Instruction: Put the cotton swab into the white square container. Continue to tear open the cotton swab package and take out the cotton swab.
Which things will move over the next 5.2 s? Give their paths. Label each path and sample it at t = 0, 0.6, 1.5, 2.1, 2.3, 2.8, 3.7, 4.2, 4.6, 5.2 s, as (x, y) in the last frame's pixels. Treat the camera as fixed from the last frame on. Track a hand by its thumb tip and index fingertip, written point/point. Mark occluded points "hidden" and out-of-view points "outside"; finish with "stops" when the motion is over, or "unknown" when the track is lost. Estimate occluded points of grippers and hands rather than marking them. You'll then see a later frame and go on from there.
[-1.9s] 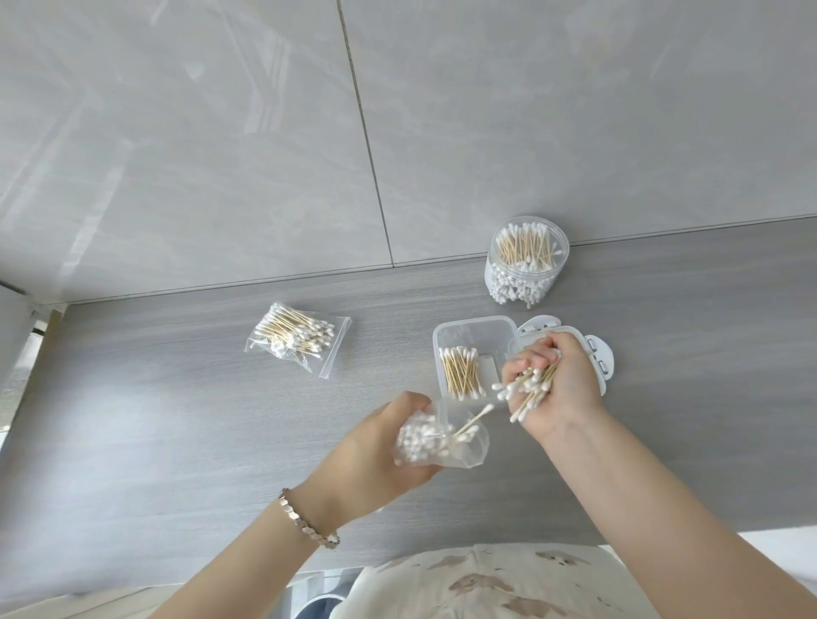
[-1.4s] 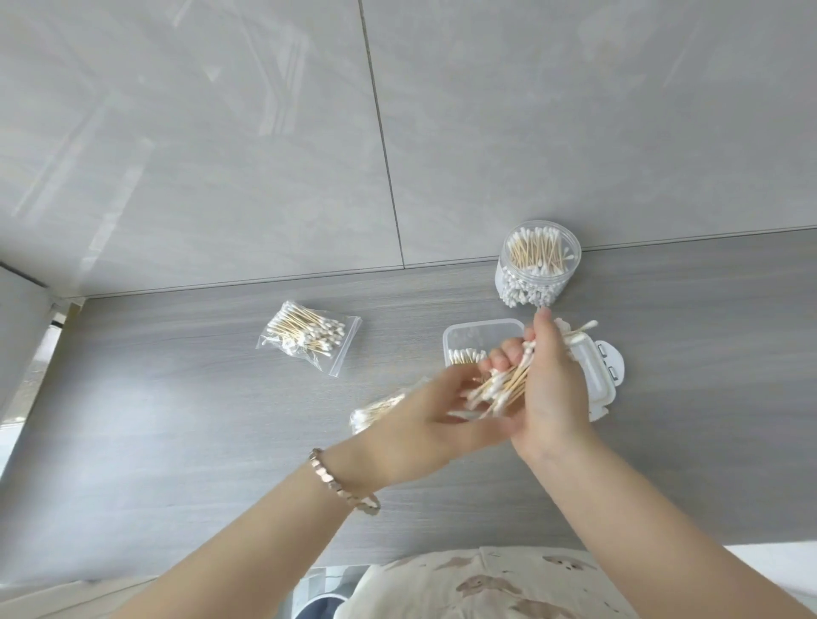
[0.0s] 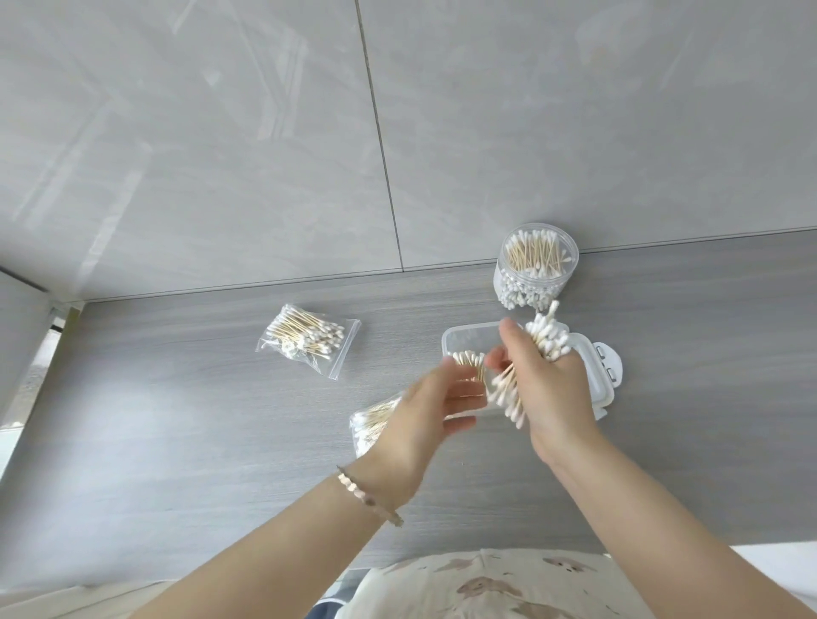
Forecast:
clear zip bag of cotton swabs: (379, 421) (379, 421) (379, 421) (379, 421) (379, 421) (379, 421) (404, 401) (436, 414) (454, 417) (465, 409)
bunch of cotton swabs: (529, 365) (497, 437) (505, 530) (499, 364) (481, 377) hidden hidden hidden hidden hidden
bunch of cotton swabs: hidden hidden hidden hidden hidden hidden hidden hidden (473, 409) (504, 394)
left hand: (459, 352)/(487, 376) (426, 362)/(470, 383) (501, 467)/(532, 466) (456, 372)/(445, 365) (453, 381)/(448, 379) (452, 380)/(447, 378) (401, 423)/(405, 371) (447, 437)/(434, 404) (466, 445)/(456, 390) (486, 427)/(475, 401)
right hand: (501, 317)/(499, 357) (449, 406)/(463, 412) (451, 524)/(457, 518) (497, 372)/(493, 366) (487, 375)/(489, 369) (491, 363)/(482, 359) (441, 403)/(422, 400) (442, 412)/(424, 384) (439, 430)/(434, 386) (455, 409)/(464, 382)

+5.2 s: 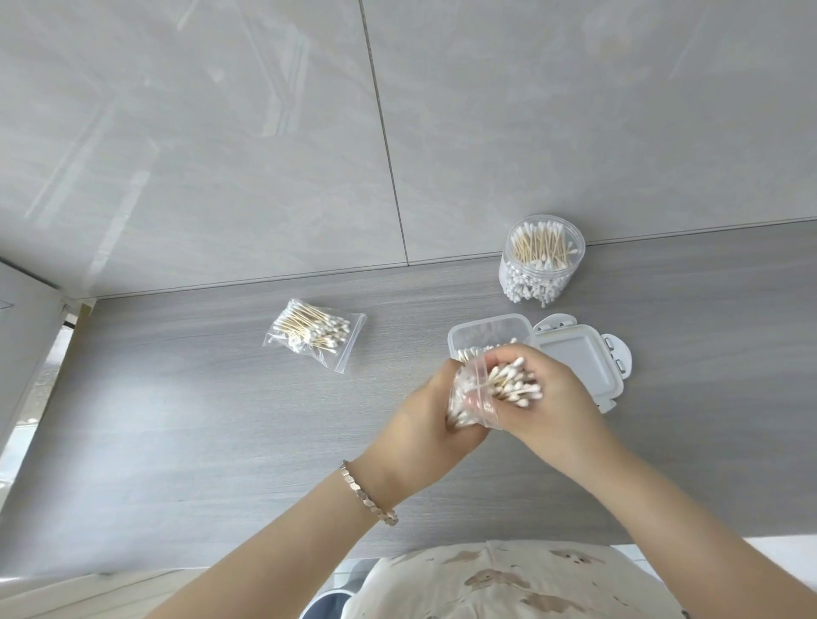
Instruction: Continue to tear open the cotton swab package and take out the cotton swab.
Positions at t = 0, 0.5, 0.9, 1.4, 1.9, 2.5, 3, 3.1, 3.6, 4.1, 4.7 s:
clear zip bag of cotton swabs: (470, 397) (487, 389) (497, 395) (502, 395) (531, 415) (525, 428) (498, 447) (481, 451) (409, 430) stops
bunch of cotton swabs: (509, 384) (540, 376) (550, 378) (550, 374) (570, 388) (560, 388) (566, 397) (564, 397) (558, 383) (572, 370) (524, 417)
left hand: (492, 418)/(480, 391) (510, 416)/(487, 385) (481, 381)/(491, 389) (480, 378)/(486, 401) (488, 406)/(501, 423) (482, 411)/(487, 433) (467, 437)/(474, 443) (451, 442)/(461, 442) (491, 402)/(496, 386) (519, 422)/(518, 458) (497, 405)/(503, 408)
right hand: (460, 400)/(469, 373) (502, 356)/(497, 362) (522, 343)/(500, 360) (538, 355)/(542, 350) (565, 339)/(571, 327) (535, 337)/(536, 334) (556, 325)/(577, 345) (561, 327)/(584, 351) (555, 311)/(572, 339) (583, 302)/(595, 333) (472, 370)/(489, 394)

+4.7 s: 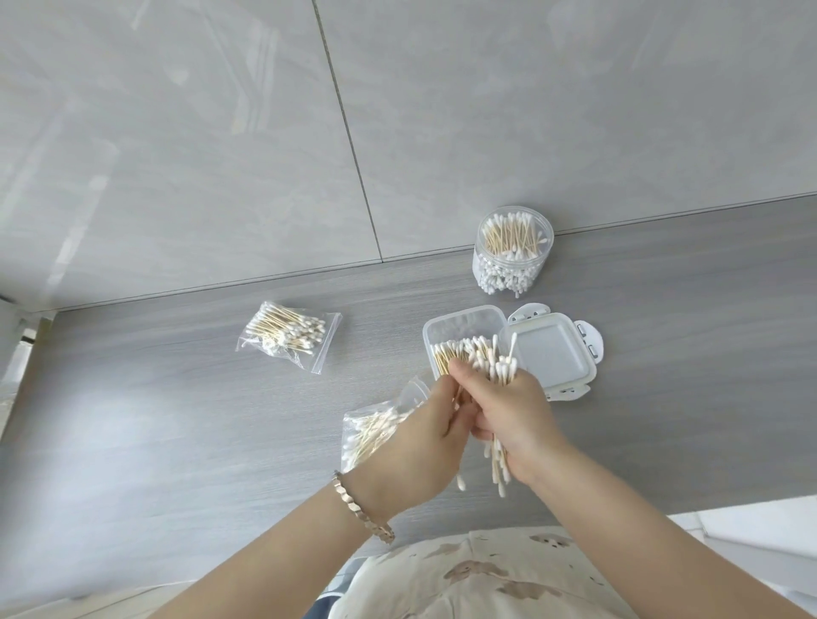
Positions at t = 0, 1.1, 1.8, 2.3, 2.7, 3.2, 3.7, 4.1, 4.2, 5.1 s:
clear zip bag of cotton swabs: (377, 428) (377, 428) (377, 428) (377, 428) (377, 428) (377, 428) (377, 428) (377, 428) (377, 428) (413, 402)
bunch of cotton swabs: (498, 406) (491, 434) (489, 361) (494, 408) (480, 501) (484, 489) (467, 352) (459, 362) hidden hidden
left hand: (471, 396)/(478, 398) (455, 368)/(485, 350) (439, 345)/(497, 339) (421, 352)/(468, 367) (471, 428)/(502, 425) (447, 399)/(482, 396) (437, 353)/(447, 332) (434, 356)/(449, 335) (430, 356)/(448, 335) (429, 422)/(434, 407)
right hand: (445, 363)/(463, 385) (435, 402)/(444, 414) (438, 349)/(469, 305) (444, 385)/(459, 396) (428, 497)/(436, 492) (432, 484)/(445, 480) (466, 368)/(466, 360) (476, 354)/(468, 341) (467, 357)/(459, 353) (427, 436)/(405, 426)

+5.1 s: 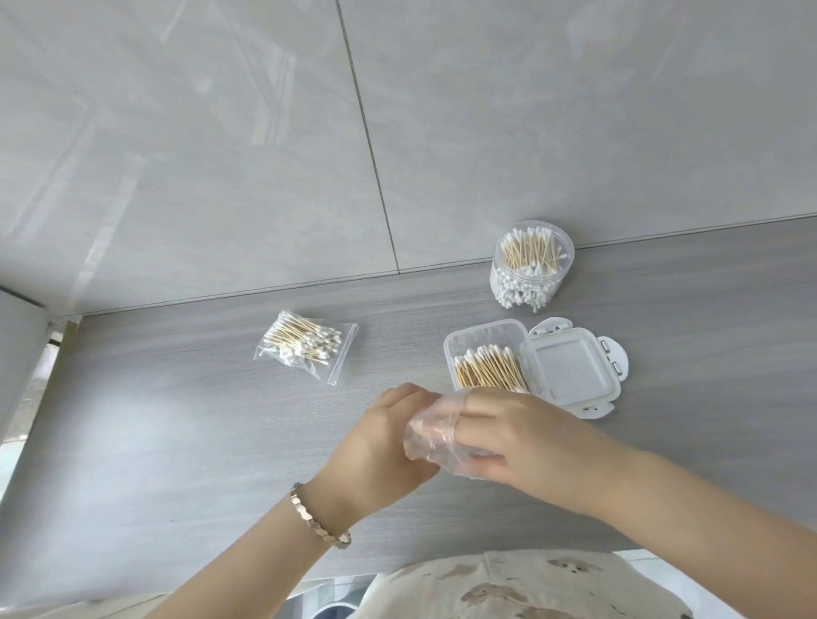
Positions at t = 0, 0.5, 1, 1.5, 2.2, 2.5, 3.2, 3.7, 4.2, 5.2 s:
clear zip bag of cotton swabs: (440, 434) (464, 433) (471, 429) (482, 416) (486, 432) (495, 412) (489, 448) (495, 465) (518, 506) (561, 543)
bunch of cotton swabs: hidden (464, 427) (477, 423) (486, 410) (487, 426) (494, 411) (486, 436) (496, 445) (541, 464) (534, 490)
left hand: (447, 441)/(453, 426) (445, 454)/(447, 434) (435, 398)/(449, 385) (423, 364)/(427, 388) (471, 397)/(468, 409) (428, 366)/(431, 387) (461, 396)/(456, 412) (412, 403)/(426, 425) (402, 399)/(418, 422) (431, 406)/(440, 432)
right hand: (446, 458)/(423, 446) (460, 443)/(446, 418) (468, 435)/(469, 413) (476, 423)/(478, 384) (487, 445)/(478, 417) (513, 408)/(494, 398) (475, 400)/(465, 427) (487, 421)/(493, 439) (524, 453)/(521, 444) (511, 457)/(516, 462)

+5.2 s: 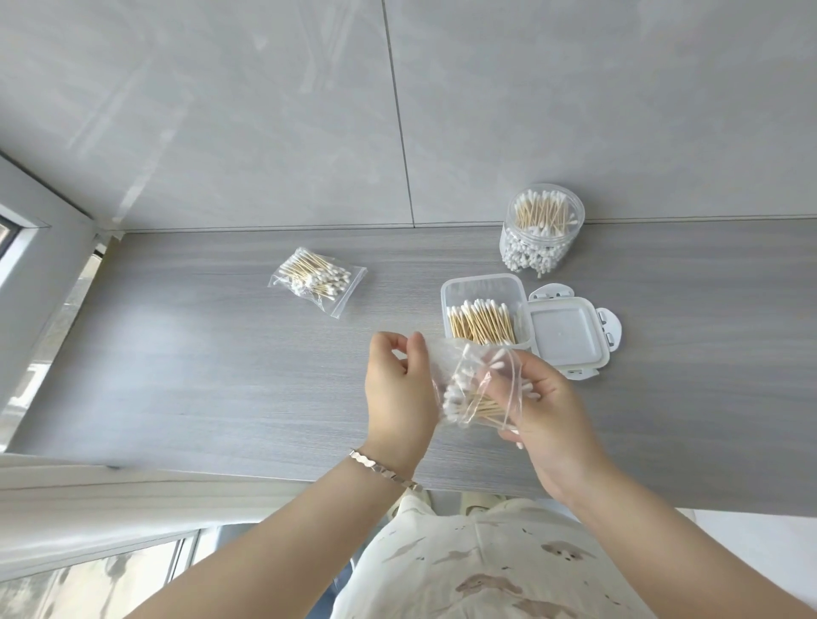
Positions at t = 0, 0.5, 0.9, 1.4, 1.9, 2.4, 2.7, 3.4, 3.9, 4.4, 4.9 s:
clear zip bag of cotton swabs: (475, 387) (477, 381) (466, 374) (471, 377) (447, 355) (399, 386) (409, 391) (291, 450) outside hidden hidden
bunch of cotton swabs: (488, 398) (480, 390) (478, 386) (485, 384) (530, 353) (490, 374) (465, 394) (412, 416) (243, 554) (255, 572) (314, 464)
left hand: (413, 328)/(417, 349) (441, 315)/(455, 340) (453, 338)/(426, 345) (465, 350)/(431, 351) (403, 311)/(385, 331) (358, 350)/(363, 365) (386, 354)/(388, 369) (239, 466)/(244, 461) outside (188, 591)/(179, 586) (314, 508)/(298, 426)
right hand: (472, 368)/(476, 373) (475, 343)/(475, 368) (477, 358)/(475, 365) (477, 347)/(461, 361) (528, 327)/(524, 329) (461, 356)/(451, 358) (436, 376)/(398, 352) (393, 397)/(389, 403) (232, 527)/(227, 545) (250, 550)/(237, 567) (282, 457)/(283, 468)

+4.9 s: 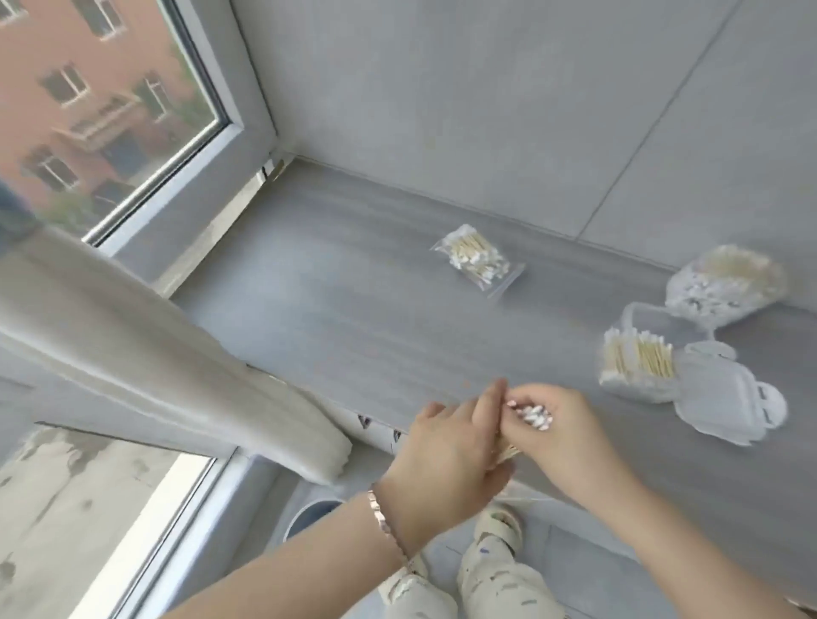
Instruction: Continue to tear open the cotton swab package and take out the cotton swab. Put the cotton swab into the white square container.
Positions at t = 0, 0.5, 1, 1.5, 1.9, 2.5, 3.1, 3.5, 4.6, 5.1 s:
clear zip bag of cotton swabs: (477, 259) (477, 259) (477, 259) (477, 259) (477, 259) (477, 259) (477, 259) (477, 259) (585, 308) (584, 373)
bunch of cotton swabs: (521, 428) (715, 375) (728, 332) outside (747, 308) (636, 466) (691, 345) (655, 349) hidden hidden
left hand: (514, 469)/(501, 387) (704, 383)/(686, 382) (730, 368)/(749, 343) (661, 290)/(714, 322) (693, 288)/(758, 305) (661, 404)/(673, 438) (634, 328)/(625, 320) (636, 336)/(627, 328) (620, 259)/(616, 255) (641, 342)/(637, 341)
right hand: (486, 410)/(490, 421) (736, 355)/(710, 341) (686, 297)/(694, 291) (800, 240)/outside (691, 271)/(723, 256) (585, 432)/(590, 435) (665, 344)/(665, 345) (652, 342)/(657, 344) (635, 245)/(618, 256) (639, 330)/(622, 339)

